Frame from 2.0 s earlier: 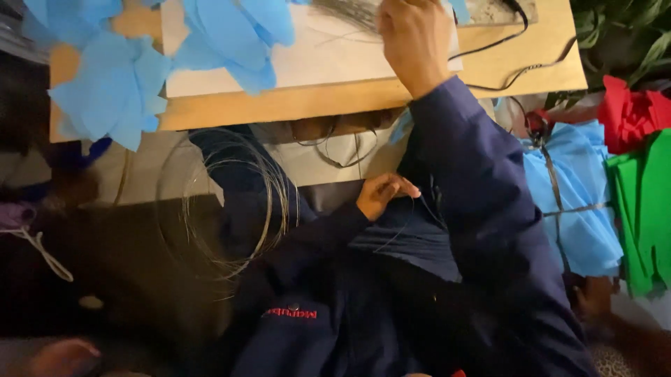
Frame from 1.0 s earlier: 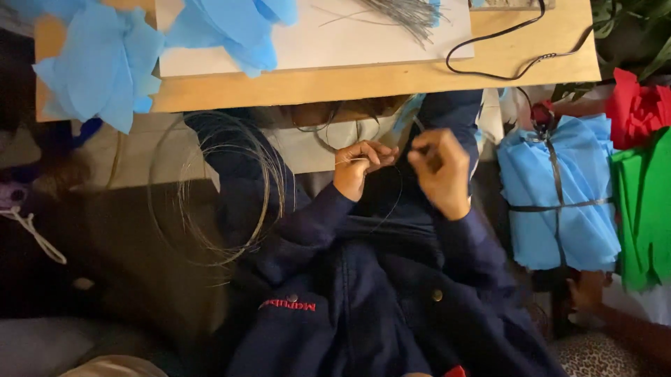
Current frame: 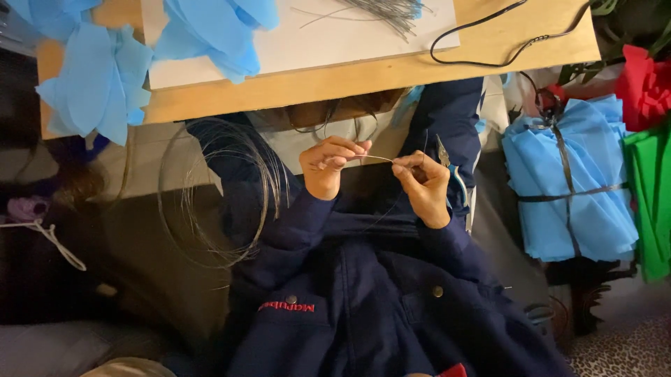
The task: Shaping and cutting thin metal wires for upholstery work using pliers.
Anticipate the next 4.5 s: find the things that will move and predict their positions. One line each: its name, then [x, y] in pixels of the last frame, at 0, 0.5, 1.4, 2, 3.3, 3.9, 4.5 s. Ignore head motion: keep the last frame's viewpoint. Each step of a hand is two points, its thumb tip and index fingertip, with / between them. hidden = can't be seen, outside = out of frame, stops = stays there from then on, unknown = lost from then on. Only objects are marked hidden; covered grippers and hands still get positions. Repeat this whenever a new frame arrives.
thin curved metal wire strands: [384, 159] [382, 159] [380, 151] [371, 144] [370, 147] [370, 148] [355, 153]
left hand: [343, 157]/[352, 156] [341, 158]/[347, 156] [334, 141]/[335, 140] [345, 135]/[347, 129] [345, 137]/[346, 136] [362, 142]/[362, 142] [320, 130]/[324, 133]
right hand: [392, 164]/[393, 160] [391, 166]/[393, 161] [393, 161]/[402, 143] [380, 150]/[378, 144] [377, 148]/[377, 146] [376, 154]/[376, 151] [372, 174]/[374, 155]

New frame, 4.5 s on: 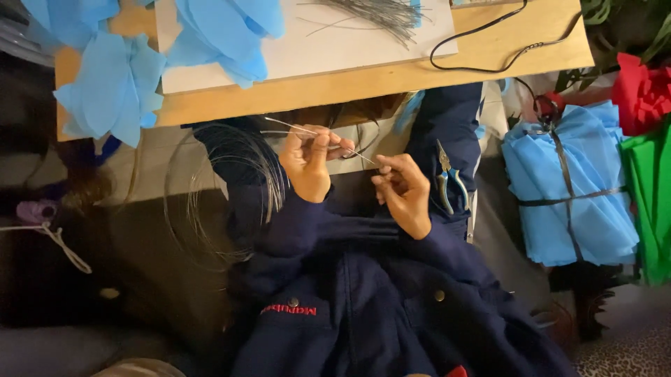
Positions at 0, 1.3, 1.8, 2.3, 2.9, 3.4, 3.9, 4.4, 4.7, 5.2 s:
thin curved metal wire strands: [359, 155] [386, 165] [411, 150] [380, 153] [376, 149] [373, 159] [375, 161] [378, 163] stops
blue-handled needle-nose pliers: [448, 171] [448, 171] [448, 171] [453, 172] [396, 196] [389, 175] [392, 173] [395, 176] [398, 179] [391, 176]
left hand: [325, 132]/[329, 135] [386, 158]/[385, 163] [402, 145]/[406, 153] [361, 152]/[364, 157] [354, 150]/[357, 155] [356, 158]/[358, 161] [361, 160]/[361, 164] [366, 164]/[367, 169] [368, 167]/[370, 172] [375, 160]/[377, 166]
right hand: [375, 176]/[377, 157] [391, 166]/[392, 169] [428, 156]/[432, 143] [440, 190]/[457, 188] [391, 224]/[388, 215] [385, 197]/[384, 193] [386, 192]/[388, 193] [371, 185]/[378, 184] [371, 185]/[375, 185] [378, 180]/[387, 183]

